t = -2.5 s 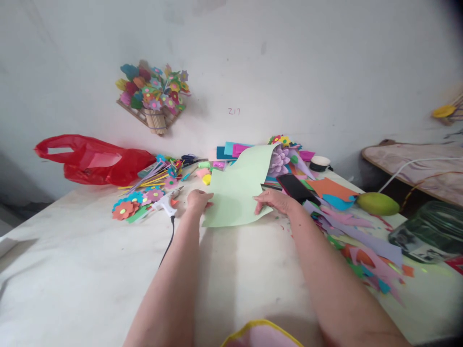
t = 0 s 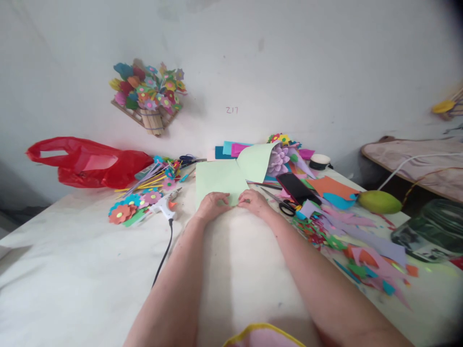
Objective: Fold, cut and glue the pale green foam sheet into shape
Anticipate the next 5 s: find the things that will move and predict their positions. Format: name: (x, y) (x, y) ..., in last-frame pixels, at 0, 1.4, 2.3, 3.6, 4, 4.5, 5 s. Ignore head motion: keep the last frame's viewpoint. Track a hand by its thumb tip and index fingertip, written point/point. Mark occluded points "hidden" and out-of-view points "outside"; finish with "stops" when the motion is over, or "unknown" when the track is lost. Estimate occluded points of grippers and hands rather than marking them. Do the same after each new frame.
right hand: (239, 205)/(240, 205) (238, 204)/(242, 205) (237, 203)/(245, 204) (248, 202)/(254, 204) (252, 201)/(257, 200) (257, 194)/(259, 194) (245, 194)/(243, 194)

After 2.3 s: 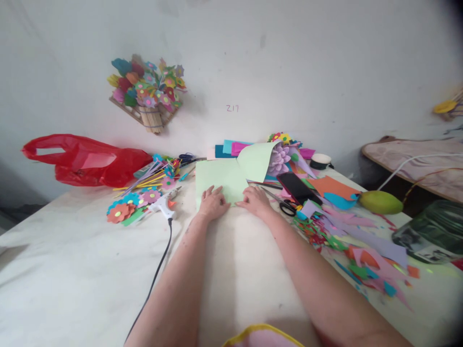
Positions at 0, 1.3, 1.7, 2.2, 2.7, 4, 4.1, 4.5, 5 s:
left hand: (229, 205)/(224, 207) (230, 204)/(221, 201) (230, 204)/(221, 202) (230, 204)/(221, 203) (230, 204)/(221, 201) (215, 210)/(213, 208) (215, 210)/(213, 208) stops
right hand: (237, 202)/(245, 204) (249, 201)/(254, 203) (252, 201)/(257, 199) (257, 194)/(259, 194) (245, 193)/(243, 194) (228, 206)/(224, 204) (224, 207)/(223, 206) (221, 207)/(224, 207) (220, 205)/(224, 207)

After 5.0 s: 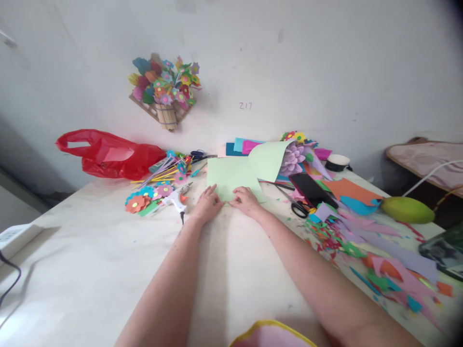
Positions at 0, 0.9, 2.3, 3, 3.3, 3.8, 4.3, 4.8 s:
left hand: (222, 204)/(220, 205) (217, 204)/(212, 202) (215, 199)/(207, 192) (215, 203)/(211, 194) (209, 205)/(206, 193) (216, 201)/(209, 188) (212, 203)/(205, 191) (202, 202)/(212, 195)
right hand: (230, 202)/(234, 204) (228, 203)/(231, 194) stops

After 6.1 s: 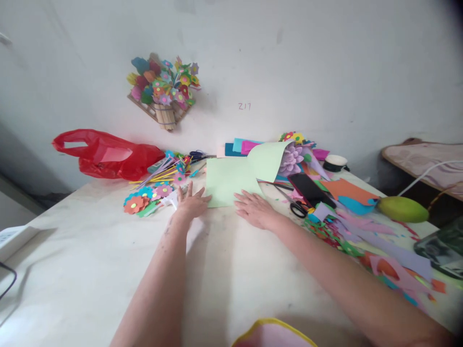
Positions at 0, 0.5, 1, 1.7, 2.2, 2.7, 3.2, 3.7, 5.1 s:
left hand: (204, 204)/(211, 198) (214, 201)/(219, 193) (236, 204)/(241, 198) (240, 202)/(243, 199) (241, 203)/(244, 200) (255, 202)/(255, 200) stops
right hand: (237, 212)/(233, 205) (267, 207)/(263, 199) (267, 200)/(262, 200) (267, 198)/(265, 202) (266, 200)/(266, 203) (267, 199)/(265, 202) (270, 201)/(266, 201) (266, 200)/(266, 201) (264, 204)/(265, 203)

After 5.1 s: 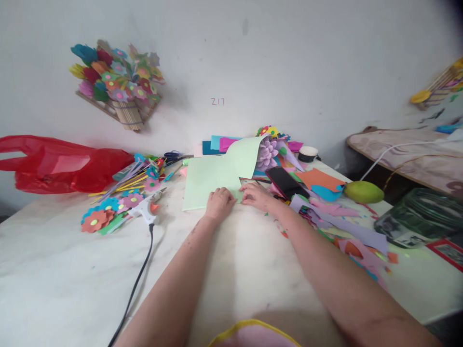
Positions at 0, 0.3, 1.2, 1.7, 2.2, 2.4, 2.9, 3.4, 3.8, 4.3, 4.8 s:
left hand: (234, 200)/(232, 201) (236, 201)/(233, 201) (235, 199)/(232, 200) (234, 199)/(232, 200) (234, 199)/(232, 200) (234, 199)/(232, 200) (234, 201)/(231, 195) (234, 200)/(230, 192) (237, 201)/(230, 191) (228, 201)/(220, 187) (228, 200)/(220, 187)
right hand: (243, 203)/(244, 201) (243, 200)/(244, 202) (240, 201)/(241, 202) (242, 197)/(242, 202) (240, 200)/(241, 202) (239, 200)/(241, 202) (241, 201)/(243, 202) (243, 201)/(247, 201) (244, 201)/(251, 195) (244, 200)/(251, 191) (236, 202)/(246, 180)

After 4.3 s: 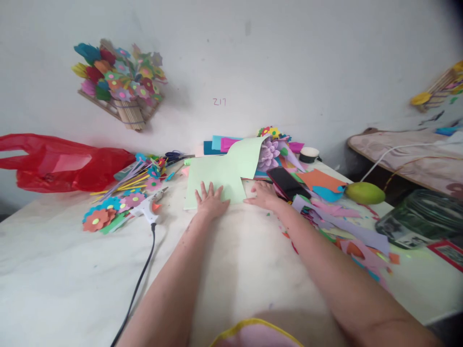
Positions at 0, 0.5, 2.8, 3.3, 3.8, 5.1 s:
left hand: (229, 201)/(221, 187) (230, 200)/(221, 187) (225, 199)/(223, 188) (231, 203)/(231, 200) stops
right hand: (245, 200)/(252, 192) (237, 202)/(247, 180) (247, 198)/(249, 204) (247, 198)/(248, 201) (246, 198)/(247, 201) (241, 199)/(241, 199)

